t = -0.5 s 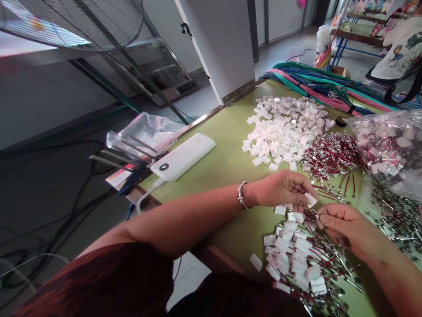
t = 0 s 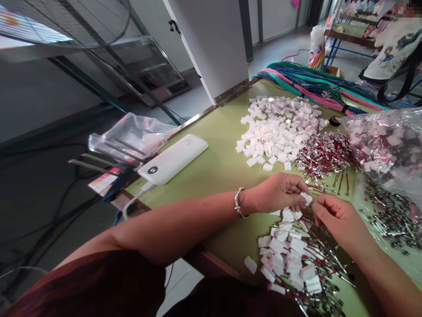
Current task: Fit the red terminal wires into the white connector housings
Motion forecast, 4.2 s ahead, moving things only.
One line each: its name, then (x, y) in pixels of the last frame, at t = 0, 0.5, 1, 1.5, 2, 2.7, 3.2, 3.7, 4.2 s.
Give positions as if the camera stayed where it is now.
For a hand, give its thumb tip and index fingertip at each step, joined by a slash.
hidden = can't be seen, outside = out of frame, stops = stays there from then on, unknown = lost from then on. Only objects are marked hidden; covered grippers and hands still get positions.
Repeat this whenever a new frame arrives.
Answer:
white connector housing: hidden hidden hidden hidden (288, 165) (301, 191) (305, 198) hidden hidden
left hand: (309, 206)/(310, 200) (313, 210)/(312, 204) (282, 155)/(273, 166) (286, 168)/(285, 168) (290, 168)/(289, 170) (305, 188)/(305, 190) (307, 204)/(311, 201) (282, 172)/(275, 169) (280, 178)/(282, 178)
right hand: (309, 206)/(316, 221) (313, 210)/(318, 226) (318, 195)/(317, 198) (320, 198)/(319, 201) (321, 198)/(320, 202) (319, 201)/(314, 202) (317, 203)/(314, 207) (311, 221)/(309, 228) (322, 192)/(323, 194)

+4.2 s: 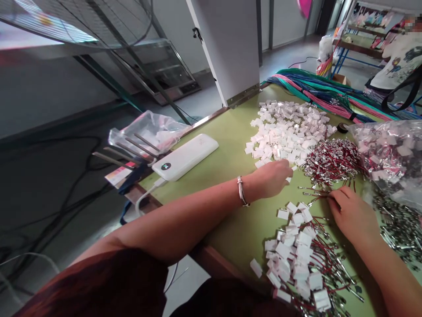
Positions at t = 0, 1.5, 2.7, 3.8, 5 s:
white connector housing: (289, 179) (304, 184) (309, 189) (311, 200) hidden
red terminal wire: (316, 195) (314, 195) (315, 202) (317, 208) hidden
left hand: (287, 182)/(289, 182) (306, 185)/(313, 186) (310, 188)/(315, 185) (316, 202)/(310, 197) (305, 183)/(301, 175)
right hand: (329, 198)/(329, 200) (321, 199)/(320, 201) (321, 208)/(315, 209) (319, 209)/(325, 222) (329, 204)/(329, 209)

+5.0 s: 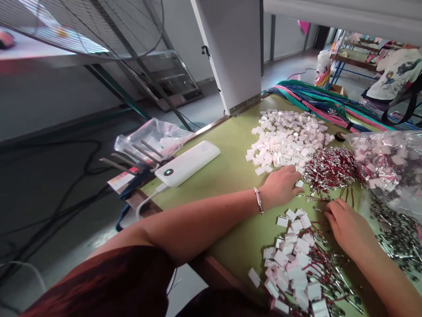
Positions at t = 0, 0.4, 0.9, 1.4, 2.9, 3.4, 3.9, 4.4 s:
white connector housing: (299, 184) (301, 188) (312, 204) (309, 221) hidden hidden hidden hidden
red terminal wire: (320, 210) (322, 206) (321, 210) (315, 228) hidden hidden hidden hidden
white connector housing: hidden hidden hidden hidden (295, 180) (310, 202) (313, 217) hidden
red terminal wire: hidden hidden hidden hidden (323, 214) (319, 213) (319, 223) hidden
red terminal wire: hidden hidden hidden hidden hidden hidden (326, 207) (313, 208)
left hand: (304, 191)/(301, 182) (307, 187)/(305, 183) (317, 203)/(313, 202) (317, 235)/(310, 227) (297, 182)/(298, 181) (312, 205)/(315, 204) (317, 221)/(321, 220) (279, 171)/(287, 175)
right hand: (328, 211)/(329, 217) (328, 212)/(324, 214) (326, 213)/(323, 217) (318, 228)/(315, 238) (325, 211)/(325, 223) (322, 215)/(324, 230) (315, 221)/(323, 238) (323, 213)/(319, 217)

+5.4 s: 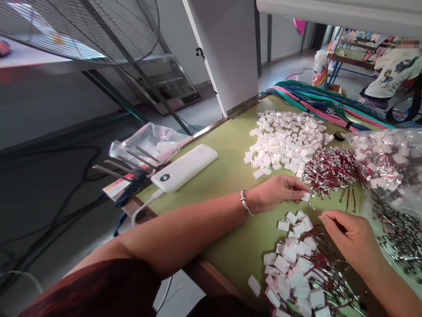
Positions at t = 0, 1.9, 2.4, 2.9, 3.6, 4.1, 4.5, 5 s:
large bunch of wired white connectors: (301, 271) (301, 271) (297, 294) (300, 282) (324, 258) (416, 269) outside outside
clear plastic bag of wired connectors: (388, 162) (388, 162) (388, 162) (388, 162) (388, 162) (388, 162) (388, 162) outside
left hand: (308, 198)/(310, 194) (314, 213)/(321, 209) (304, 277)/(319, 247) (320, 239)/(324, 239) (316, 210)/(319, 219) (334, 180)/(331, 184) outside (418, 188)/outside
right hand: (324, 217)/(319, 224) (318, 221)/(312, 226) outside/(308, 254) (318, 289)/(318, 248) (325, 268)/(319, 229) (396, 292)/(377, 284) outside outside

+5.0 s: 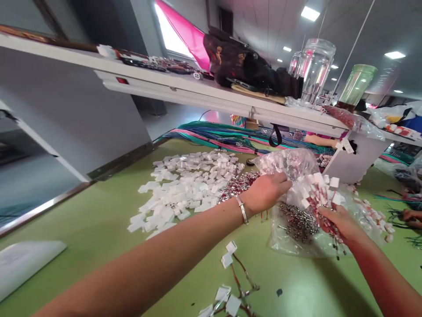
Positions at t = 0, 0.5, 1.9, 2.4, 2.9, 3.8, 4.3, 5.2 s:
large bunch of wired white connectors: (320, 199) (300, 196) hidden hidden hidden hidden hidden hidden
small bunch of wired white connectors: (228, 291) (228, 291) (228, 291) (228, 291) (236, 316) (262, 247) (266, 248) (283, 257)
left hand: (281, 186)/(289, 188) (288, 186)/(284, 181) (293, 161)/(298, 157) (238, 234)/(248, 223) outside/(252, 266) (239, 265)/(252, 255) (259, 249)/(265, 246) (299, 292)/(306, 249)
right hand: (318, 207)/(319, 210) (289, 203)/(292, 207) unknown

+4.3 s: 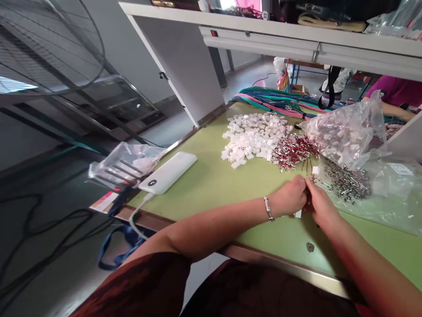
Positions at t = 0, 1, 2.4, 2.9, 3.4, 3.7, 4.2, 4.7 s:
small bunch of wired white connectors: (309, 192) (325, 199) hidden hidden hidden hidden hidden hidden
clear plastic bag of wired connectors: (344, 132) (344, 132) (342, 133) (338, 139) (344, 133) stops
left hand: (302, 192)/(307, 192) (339, 225)/(352, 198) (351, 163)/(355, 163) (330, 164)/(354, 159) (294, 196)/(293, 199) (277, 170)/(276, 165) (279, 168)/(286, 169) (310, 175)/(310, 169)
right hand: (305, 177)/(301, 191) (340, 179)/(338, 188) unknown

